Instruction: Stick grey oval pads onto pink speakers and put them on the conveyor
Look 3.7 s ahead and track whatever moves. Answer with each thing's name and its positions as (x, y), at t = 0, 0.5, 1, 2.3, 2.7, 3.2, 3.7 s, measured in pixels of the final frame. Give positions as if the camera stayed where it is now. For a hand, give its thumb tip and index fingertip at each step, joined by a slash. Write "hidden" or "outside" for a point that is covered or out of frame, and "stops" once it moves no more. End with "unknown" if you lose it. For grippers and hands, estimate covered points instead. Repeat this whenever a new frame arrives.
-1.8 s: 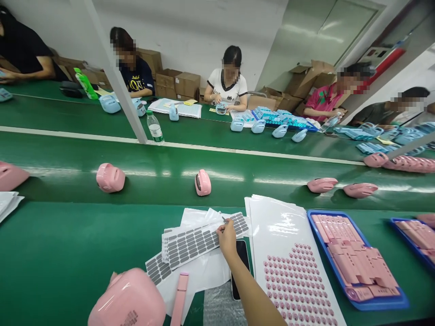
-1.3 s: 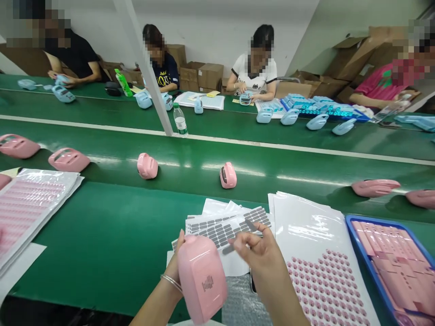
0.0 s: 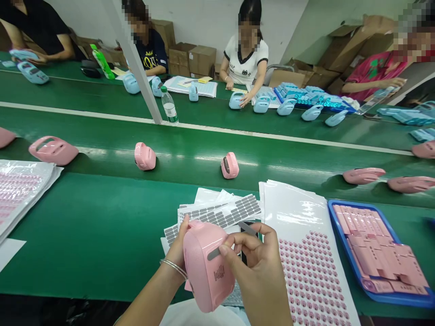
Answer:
pink speaker: (208, 264) (207, 258) (209, 258) (219, 210) (225, 160) (235, 158) (235, 158)
pink speaker: (230, 166) (230, 166) (230, 166) (230, 166) (230, 166) (285, 154) (261, 168)
grey oval pad: (214, 254) (208, 237) (211, 235) hidden hidden hidden hidden
grey oval pad: (247, 228) (222, 290) (219, 284) hidden hidden hidden hidden
left hand: (192, 216)/(208, 231) (190, 214)/(207, 234) (190, 213)/(210, 230) (199, 189)/(205, 200) (214, 160)/(211, 158) (263, 168)/(255, 158) (225, 184)/(221, 176)
right hand: (224, 240)/(246, 229) (228, 280)/(224, 290) (228, 276)/(225, 289) (241, 248)/(234, 234) (255, 246)/(249, 244) (235, 201)/(235, 200) (241, 205)/(241, 207)

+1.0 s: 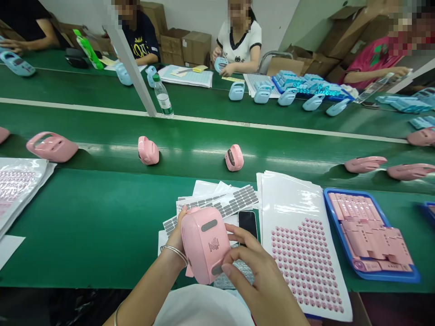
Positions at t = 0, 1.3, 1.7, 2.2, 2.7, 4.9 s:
pink speaker: (206, 244) (216, 199) (222, 150) (231, 148) stops
pink speaker: (234, 158) (234, 158) (234, 158) (277, 144) (250, 160) hidden
sheet of grey oval pads: (219, 205) (219, 205) (219, 205) (223, 208) (220, 206) (228, 208)
left hand: (188, 204)/(208, 220) (196, 181)/(203, 192) (211, 152)/(208, 150) (261, 159)/(253, 149) (222, 176)/(218, 168) unknown
right hand: (226, 261)/(223, 272) (238, 236)/(232, 223) (253, 234)/(247, 233) (233, 192)/(233, 192) (239, 196)/(239, 198) (246, 250)/(270, 232)

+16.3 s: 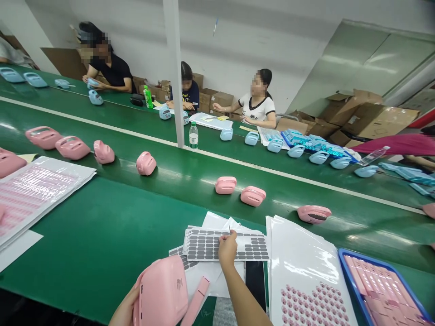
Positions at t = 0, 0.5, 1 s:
pink speaker: (162, 292) (173, 294) (188, 295)
grey oval pad: (230, 229) (222, 240) (228, 243)
right hand: (223, 230)/(225, 228) (204, 266)/(224, 247) (209, 265)/(230, 249)

